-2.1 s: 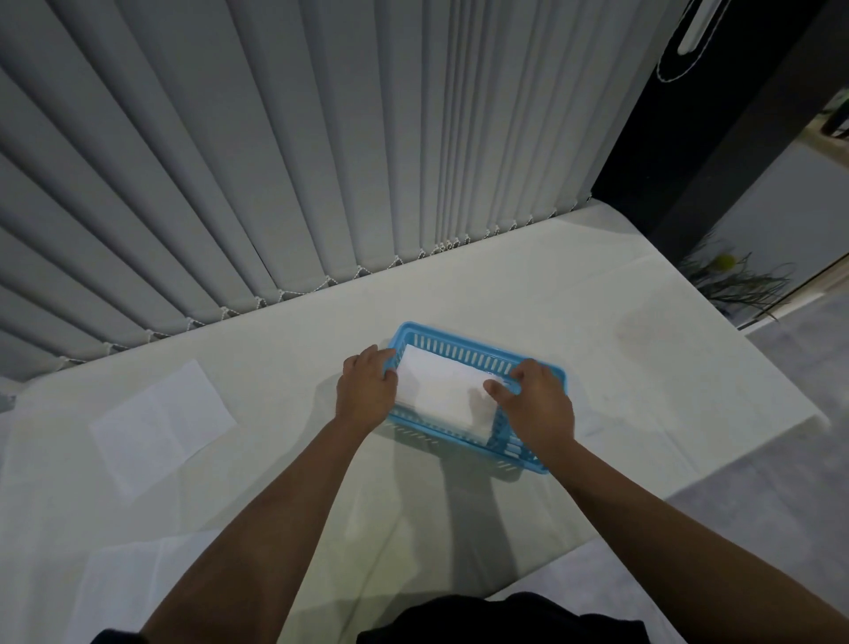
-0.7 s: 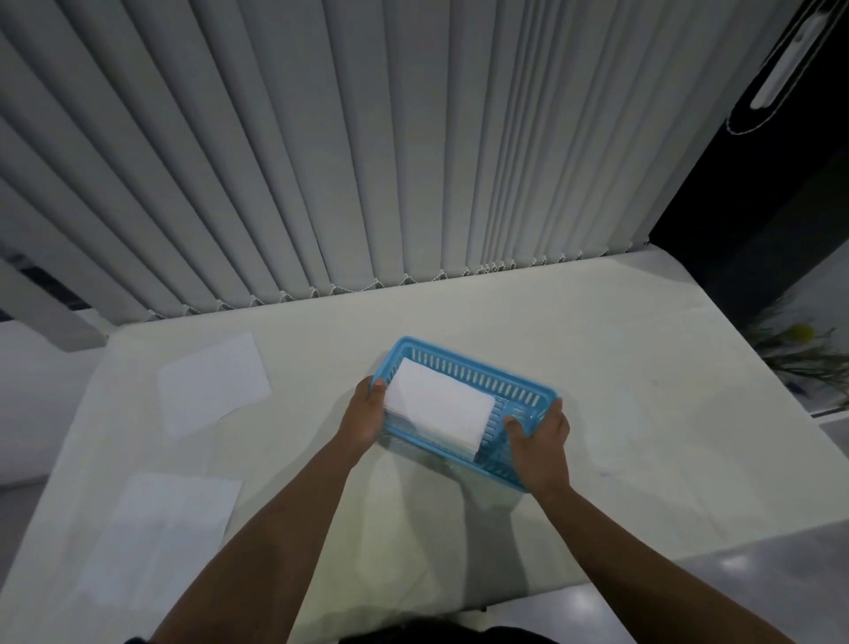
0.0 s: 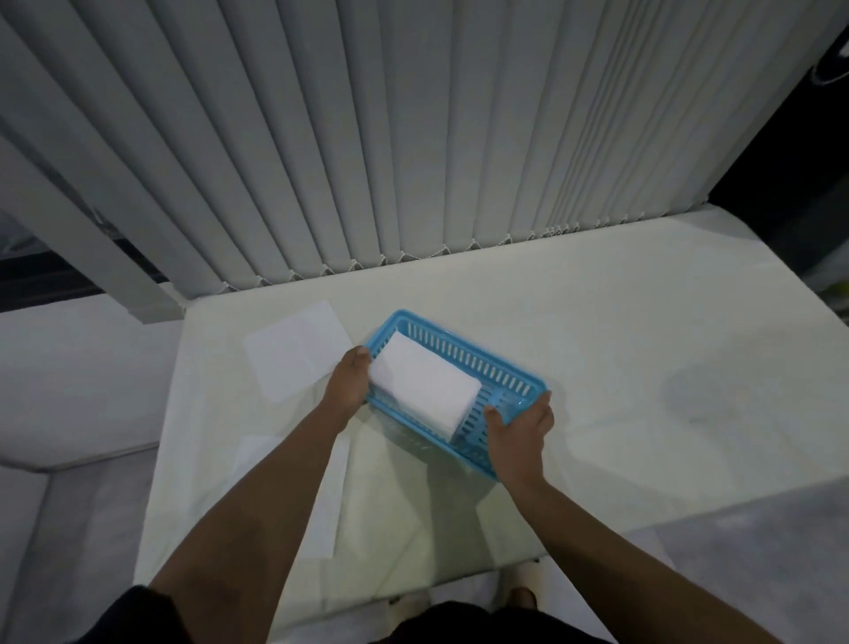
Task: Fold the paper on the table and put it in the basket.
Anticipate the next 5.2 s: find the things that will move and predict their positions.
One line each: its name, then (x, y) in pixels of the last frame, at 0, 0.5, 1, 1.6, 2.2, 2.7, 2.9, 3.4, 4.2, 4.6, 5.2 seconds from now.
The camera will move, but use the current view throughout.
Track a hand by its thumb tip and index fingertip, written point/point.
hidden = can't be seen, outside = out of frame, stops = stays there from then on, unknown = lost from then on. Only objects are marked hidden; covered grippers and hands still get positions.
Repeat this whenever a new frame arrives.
blue plastic basket: (452, 392) (434, 405) stops
white paper sheet: (292, 494) (292, 494) (292, 494) (291, 499) (273, 504) (285, 492) (284, 505) (287, 508) (282, 508) (253, 437) (348, 381)
left hand: (363, 346)/(373, 354) (350, 371)/(346, 359) (259, 457)/(245, 445) (220, 522)/(211, 515) (206, 516)/(208, 511) (285, 531)/(280, 523) (272, 520)/(272, 515) (267, 497)/(263, 490) (277, 486)/(268, 494) (261, 432)/(260, 420) (309, 369)/(319, 377)
right hand: (487, 406)/(546, 390) (468, 436)/(533, 418) (367, 429)/(375, 385) (266, 471)/(252, 444) (239, 445)/(240, 449) (315, 460)/(307, 460) (325, 469)/(304, 464) (311, 515)/(311, 473) (322, 502)/(324, 487) (299, 443)/(309, 461) (396, 391)/(400, 397)

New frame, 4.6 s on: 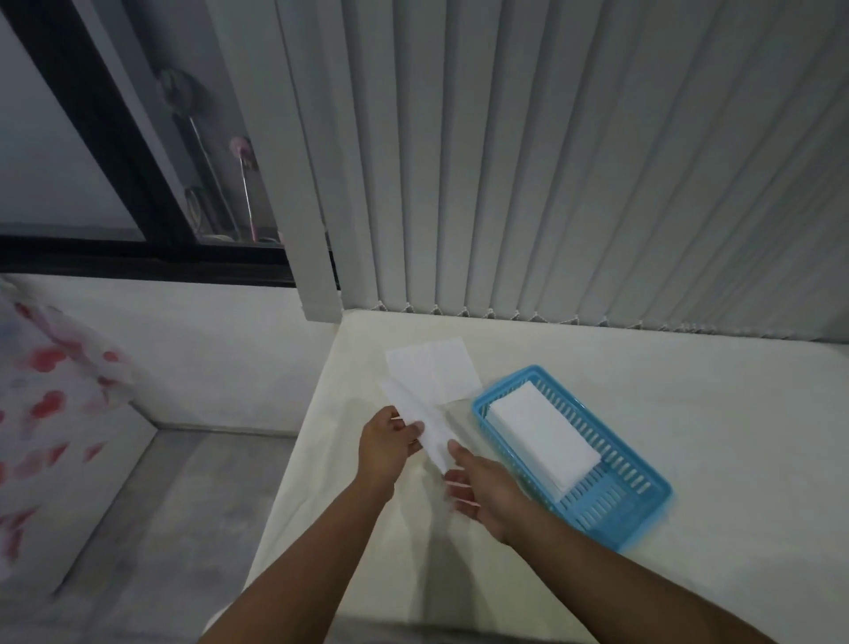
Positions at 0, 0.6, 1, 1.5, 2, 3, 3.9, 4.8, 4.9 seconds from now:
white paper sheet: (423, 424) (514, 401) (545, 415) (545, 435) (544, 433) (544, 444) stops
left hand: (418, 426)/(417, 415) (469, 383)/(476, 392) (492, 379)/(497, 381) (479, 386)/(502, 392) (487, 387)/(504, 391) (537, 434)/(539, 400) (424, 401)/(402, 402) (396, 393)/(398, 399) (396, 393)/(394, 396)
right hand: (448, 445)/(447, 466) (541, 426)/(545, 432) (582, 449)/(584, 453) (588, 471)/(588, 476) (587, 463)/(585, 468) (555, 454)/(580, 433) (495, 375)/(489, 354) (412, 357)/(389, 358) (413, 354)/(389, 355)

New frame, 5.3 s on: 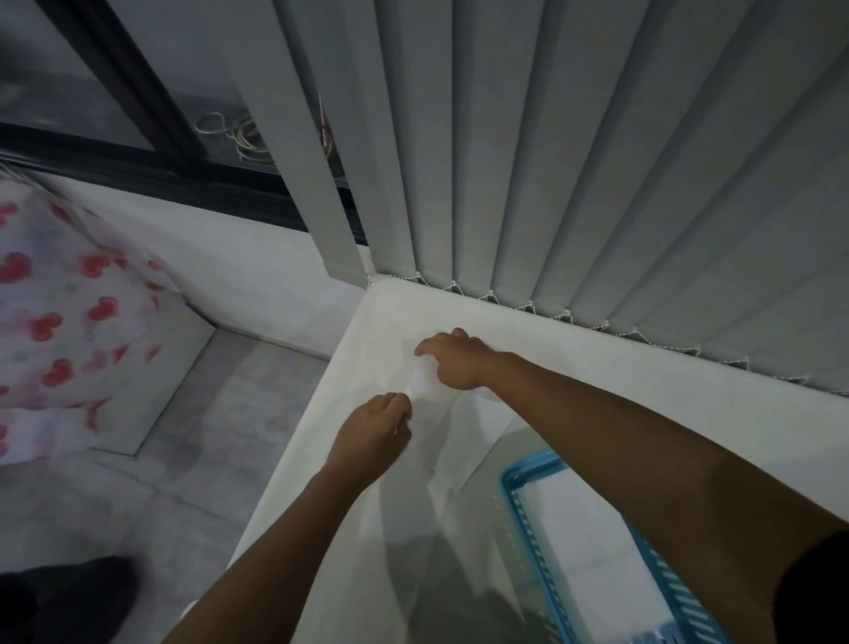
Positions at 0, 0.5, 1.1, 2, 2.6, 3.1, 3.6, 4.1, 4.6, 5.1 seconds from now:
white paper sheet: (456, 418) (456, 427) (455, 426) (489, 412) (567, 465) (644, 537) (630, 568) (602, 564) (594, 551) (597, 563)
left hand: (399, 424)/(400, 421) (404, 420)/(411, 388) (424, 446)/(430, 439) (464, 399)/(456, 395) (571, 475)/(568, 450) (589, 491)/(592, 501) (572, 492)/(568, 501) (520, 449)/(551, 456) (515, 451)/(550, 459) (564, 476)/(583, 449)
right hand: (450, 360)/(416, 348) (468, 373)/(456, 380) (488, 421)/(479, 422) (532, 431)/(524, 413) (608, 520)/(616, 541) (661, 598)/(652, 605) (639, 632)/outside outside (645, 637)/(632, 640) (641, 627)/(683, 620)

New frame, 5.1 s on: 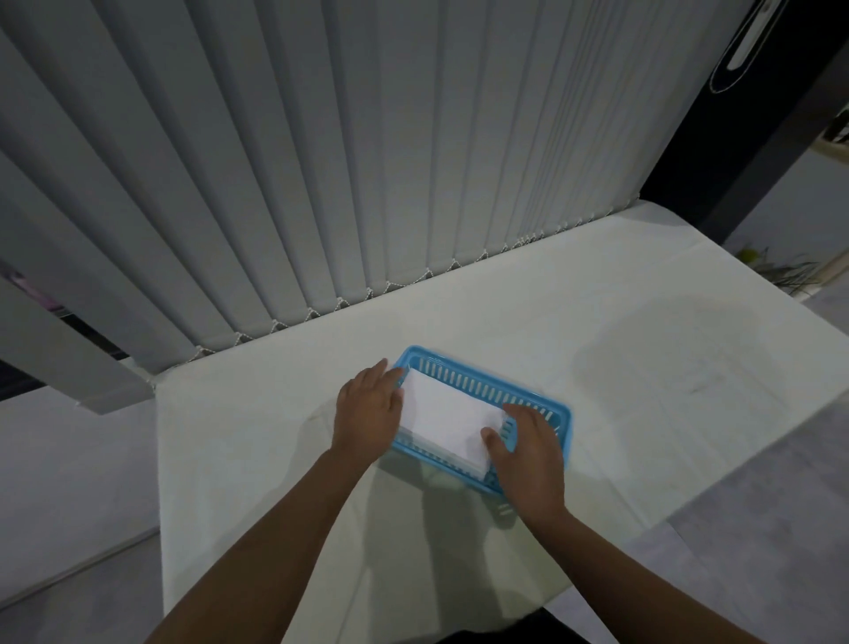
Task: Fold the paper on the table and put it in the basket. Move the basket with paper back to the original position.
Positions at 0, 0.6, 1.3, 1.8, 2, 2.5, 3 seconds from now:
blue plastic basket: (474, 425) (474, 425) (474, 417) (549, 332) (584, 300) (612, 250) (616, 248)
white paper sheet: (448, 417) (452, 419) (455, 410) (548, 324) (593, 292) (622, 240) (627, 241)
left hand: (397, 386)/(398, 364) (433, 420)/(418, 374) (416, 377)/(399, 373) (521, 306)/(485, 305) (565, 280)/(538, 282) (604, 237)/(574, 249) (607, 241)/(582, 247)
right hand: (488, 426)/(504, 404) (471, 449)/(497, 400) (508, 421)/(562, 408) (605, 327)/(622, 316) (645, 282)/(650, 276) (661, 209)/(655, 211) (664, 202)/(653, 213)

